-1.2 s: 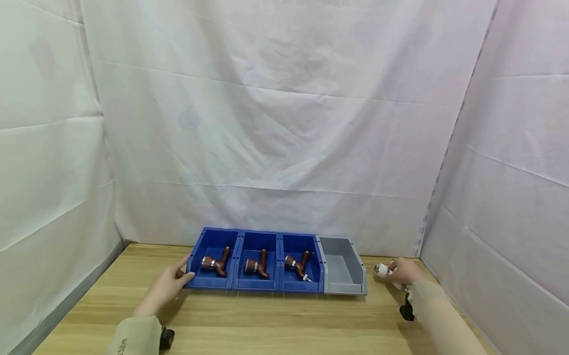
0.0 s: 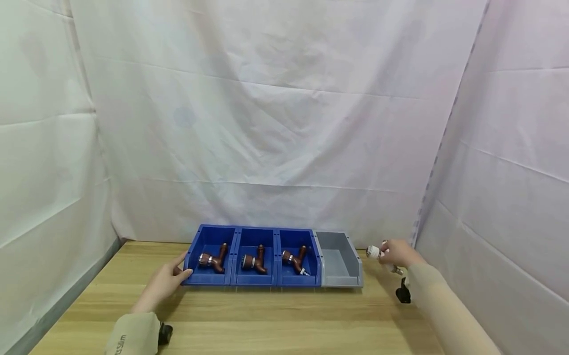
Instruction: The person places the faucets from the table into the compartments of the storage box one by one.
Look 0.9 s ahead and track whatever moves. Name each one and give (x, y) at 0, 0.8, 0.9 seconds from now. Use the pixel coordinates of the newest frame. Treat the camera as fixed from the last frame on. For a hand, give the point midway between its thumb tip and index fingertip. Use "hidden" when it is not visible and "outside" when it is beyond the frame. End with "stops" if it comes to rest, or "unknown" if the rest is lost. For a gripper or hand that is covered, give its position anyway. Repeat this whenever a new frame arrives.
white faucet: (381, 255) (374, 246) (373, 246)
right hand: (381, 262) (373, 253) (372, 252)

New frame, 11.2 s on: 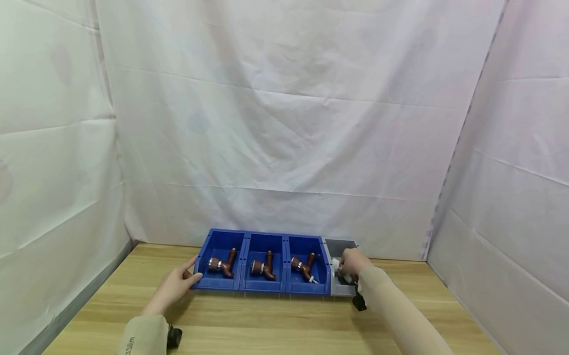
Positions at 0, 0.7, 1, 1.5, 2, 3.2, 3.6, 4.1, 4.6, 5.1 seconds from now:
right hand: (343, 277) (342, 277) (342, 277) (341, 277) (341, 278) (341, 277) (341, 277) (341, 277) (341, 273) (340, 263)

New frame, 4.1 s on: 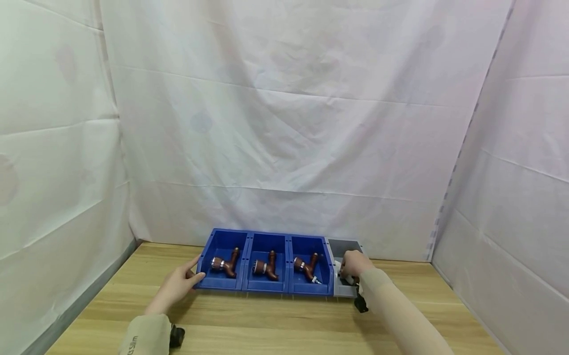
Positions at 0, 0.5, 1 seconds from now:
right hand: (344, 278) (344, 274) (343, 263)

